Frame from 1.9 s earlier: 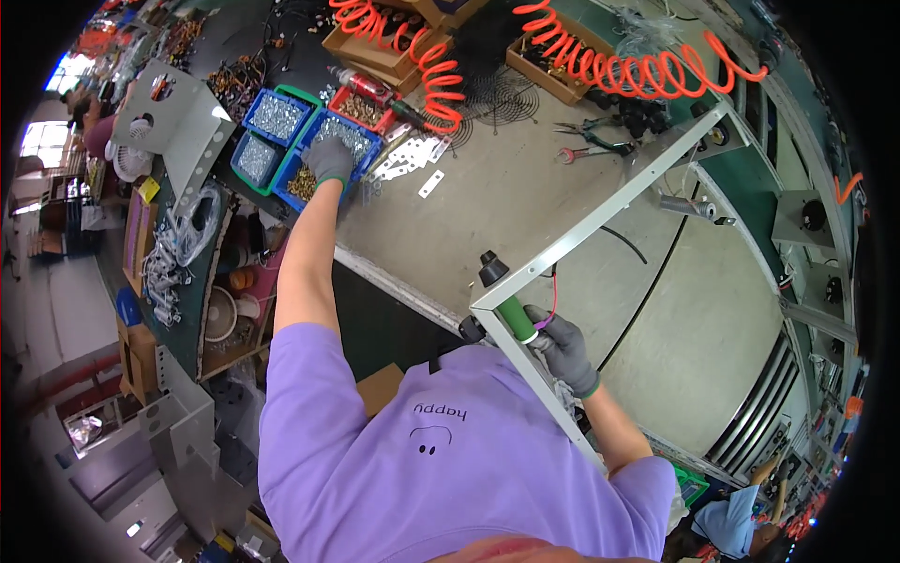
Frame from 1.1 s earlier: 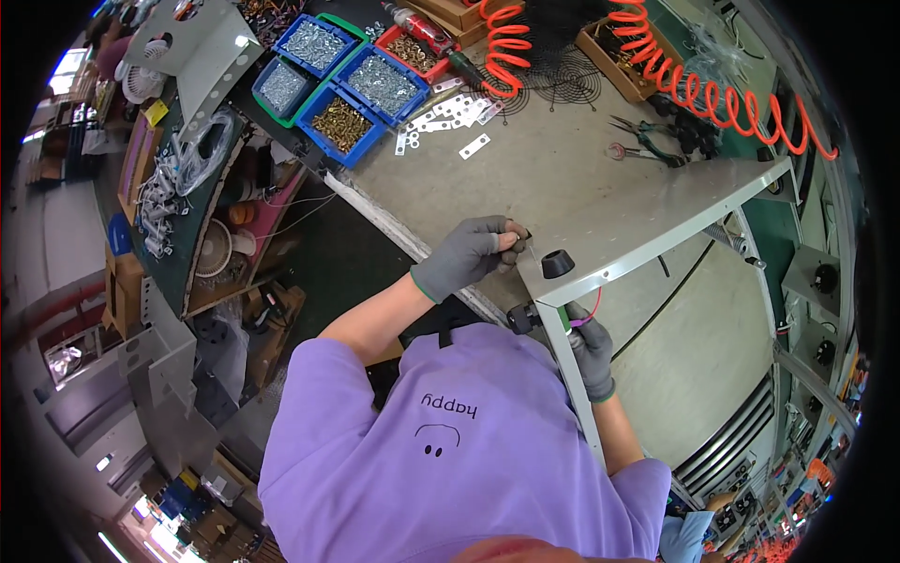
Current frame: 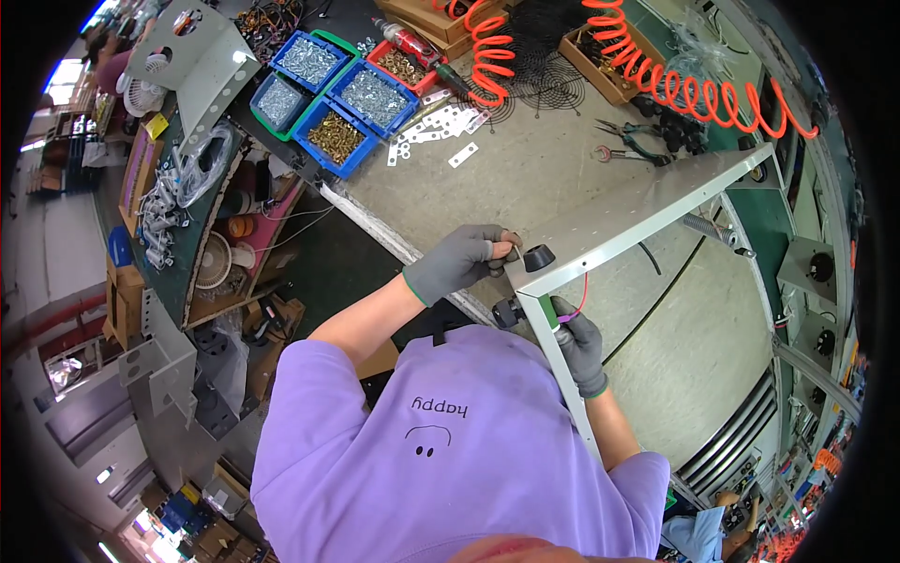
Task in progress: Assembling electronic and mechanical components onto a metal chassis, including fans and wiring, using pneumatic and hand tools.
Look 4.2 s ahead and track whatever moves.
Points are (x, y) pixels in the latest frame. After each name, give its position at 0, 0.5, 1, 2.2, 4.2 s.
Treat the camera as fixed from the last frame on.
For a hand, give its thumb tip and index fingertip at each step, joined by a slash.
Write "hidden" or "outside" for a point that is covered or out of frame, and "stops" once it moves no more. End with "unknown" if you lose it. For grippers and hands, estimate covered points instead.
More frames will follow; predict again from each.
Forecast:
grey sheet-metal chassis: (616, 225) (622, 229) hidden (628, 225) (597, 228)
left hand: (506, 246)/(521, 245) (491, 214)/(493, 205) (498, 214)/(496, 209) (515, 244)/(519, 249) (471, 235)/(479, 222)

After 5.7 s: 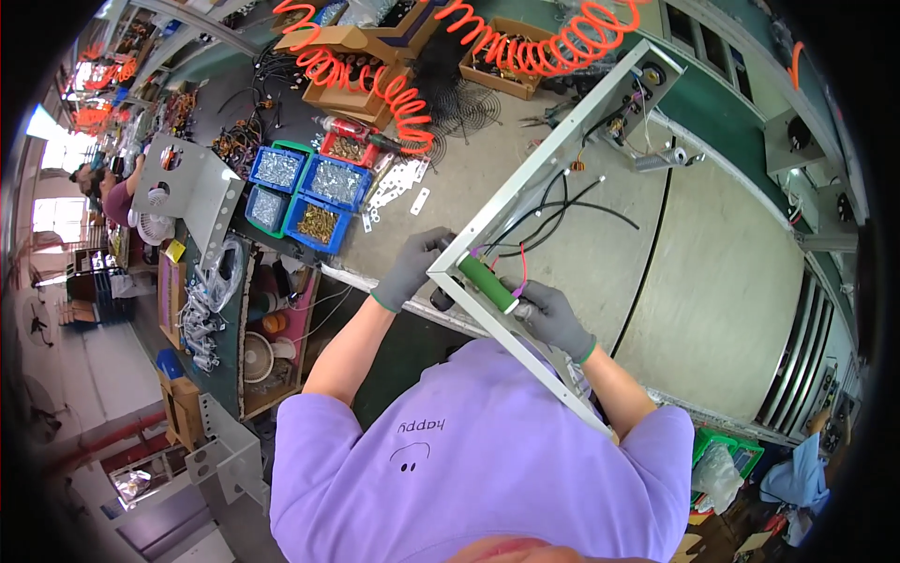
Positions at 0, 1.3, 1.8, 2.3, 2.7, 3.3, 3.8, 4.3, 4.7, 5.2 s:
grey sheet-metal chassis: (541, 190) (563, 188) (563, 188) (563, 188) (505, 198) stops
red pneumatic screwdriver with coiled hose: (359, 132) (355, 123) (347, 112) (656, 337) (579, 350) (562, 352) stops
left hand: (450, 253)/(461, 246) (369, 115)/(373, 115) (488, 188)/(505, 184) (487, 354)/(497, 349) (417, 248)/(426, 237) (402, 246)/(416, 238) (389, 245)/(413, 237) (391, 246)/(415, 237) (387, 246)/(412, 238) (401, 243)/(421, 232)
right hand: (515, 311)/(505, 283) (555, 317)/(555, 286) (487, 212)/(462, 169) (676, 354)/(627, 321) (584, 383)/(574, 358) (563, 384)/(560, 366) (566, 380)/(560, 363) (564, 379)/(559, 363) (562, 375)/(557, 355) (561, 380)/(558, 363)

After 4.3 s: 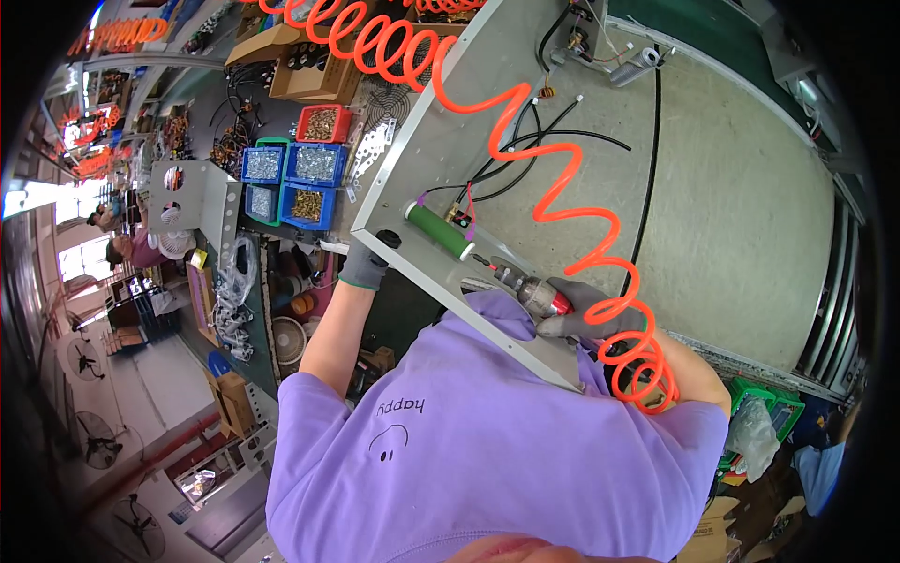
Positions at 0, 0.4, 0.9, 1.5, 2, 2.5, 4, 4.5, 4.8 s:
red pneumatic screwdriver with coiled hose: (544, 297) (542, 296) (543, 297) (544, 298) (544, 299) (542, 297) (541, 298) (542, 297) (567, 280)
right hand: (544, 328)/(540, 309) (543, 323)/(539, 301) (539, 329)/(539, 310) (540, 330)/(539, 311) (539, 331)/(539, 309) (540, 327)/(538, 309) (540, 327)/(543, 314) (541, 326)/(547, 313) (568, 318)/(560, 282)

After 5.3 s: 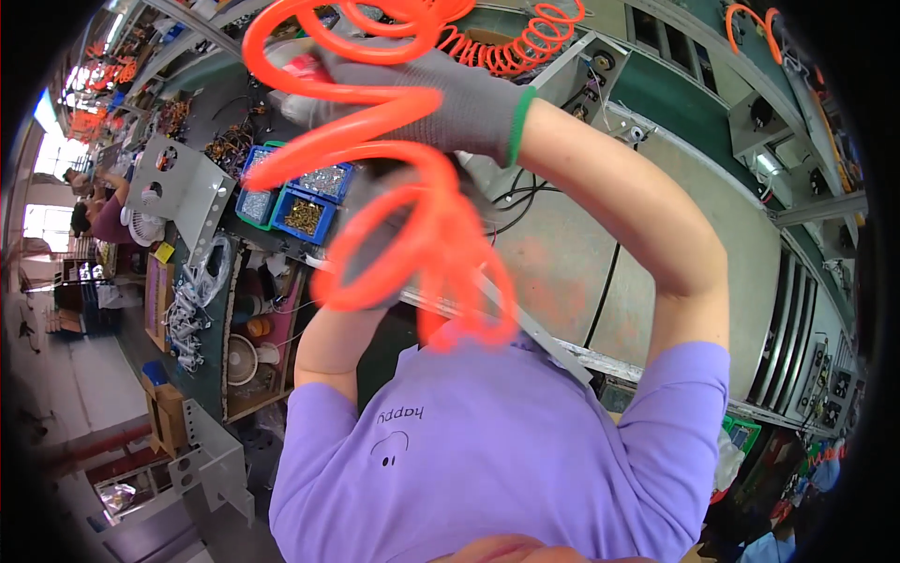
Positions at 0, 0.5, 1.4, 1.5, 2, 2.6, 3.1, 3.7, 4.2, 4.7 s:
grey sheet-metal chassis: (499, 183) (505, 164) (494, 167) (499, 166) (525, 182) (558, 223) (582, 319) (546, 327) stops
green cylindrical resistor: (461, 243) (461, 243) (461, 244) (456, 247) (481, 255) hidden hidden hidden hidden hidden
red pneumatic screwdriver with coiled hose: (302, 84) (348, 192) (398, 206) stops
left hand: (421, 186)/(433, 161) (364, 212)/(375, 205) (498, 132)/(488, 123) (514, 134)/(500, 114) (536, 109)/(545, 102) (501, 183)/(512, 177) (558, 276)/(584, 262) (573, 222)/(598, 199) (564, 273)/(586, 269) (460, 407)/(468, 411)
right hand: (344, 132)/(314, 97) (491, 244)/(489, 261) (575, 299)/(557, 302) (591, 339)/(569, 339) (600, 354)/(570, 359) (538, 281)/(542, 301) (498, 344)/(508, 345) (421, 440)/(419, 435) (420, 457)/(419, 453) (386, 505)/(386, 503)

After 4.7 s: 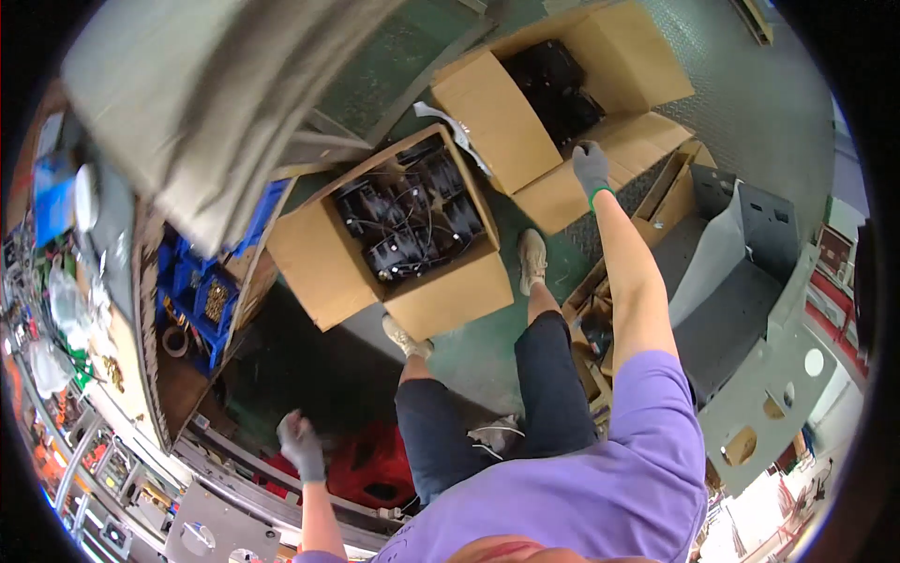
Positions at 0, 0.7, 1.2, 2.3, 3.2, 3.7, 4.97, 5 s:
black square fan with cable: hidden (424, 230) (400, 234) outside (227, 534) stops
black square fan with cable: hidden (552, 89) (568, 116) outside (204, 539) (210, 526) stops
left hand: (303, 425)/(295, 414) (421, 221)/(405, 221) (411, 231)/(413, 241) unknown
right hand: (577, 145)/(579, 141) (539, 100)/(539, 101) (605, 109)/(602, 103) unknown

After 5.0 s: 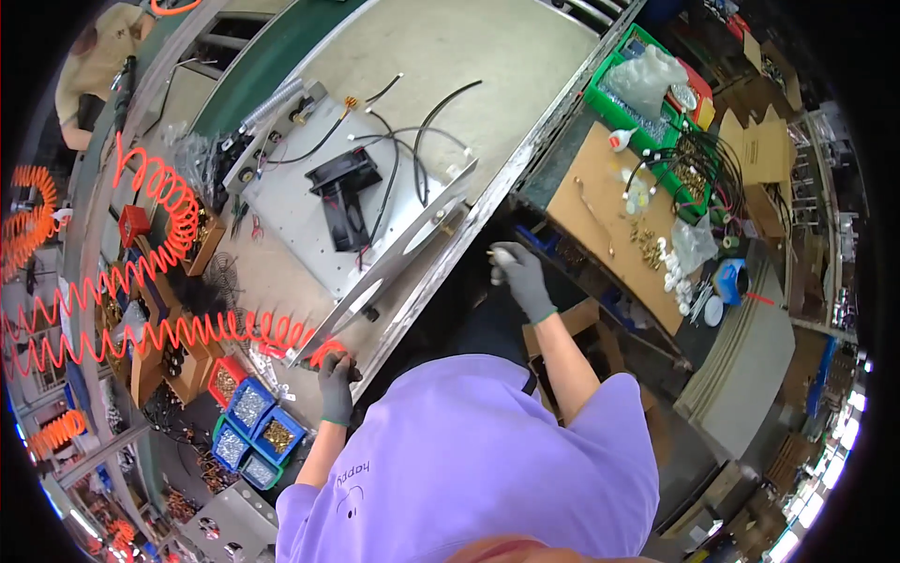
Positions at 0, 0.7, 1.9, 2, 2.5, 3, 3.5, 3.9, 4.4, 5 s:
red pneumatic screwdriver with coiled hose: (288, 353) (288, 353) (288, 353) (288, 353) (288, 353) (288, 353) (288, 353) (280, 350) (265, 367) (413, 390)
right hand: (498, 253)/(493, 248) (436, 247)/(441, 239) (434, 250)/(435, 243) (433, 245)/(434, 239) (428, 247)/(428, 243) (432, 237)/(430, 238) (450, 227)/(437, 239) (448, 236)/(442, 241) (420, 288)/(423, 292) (424, 399)/(417, 370)

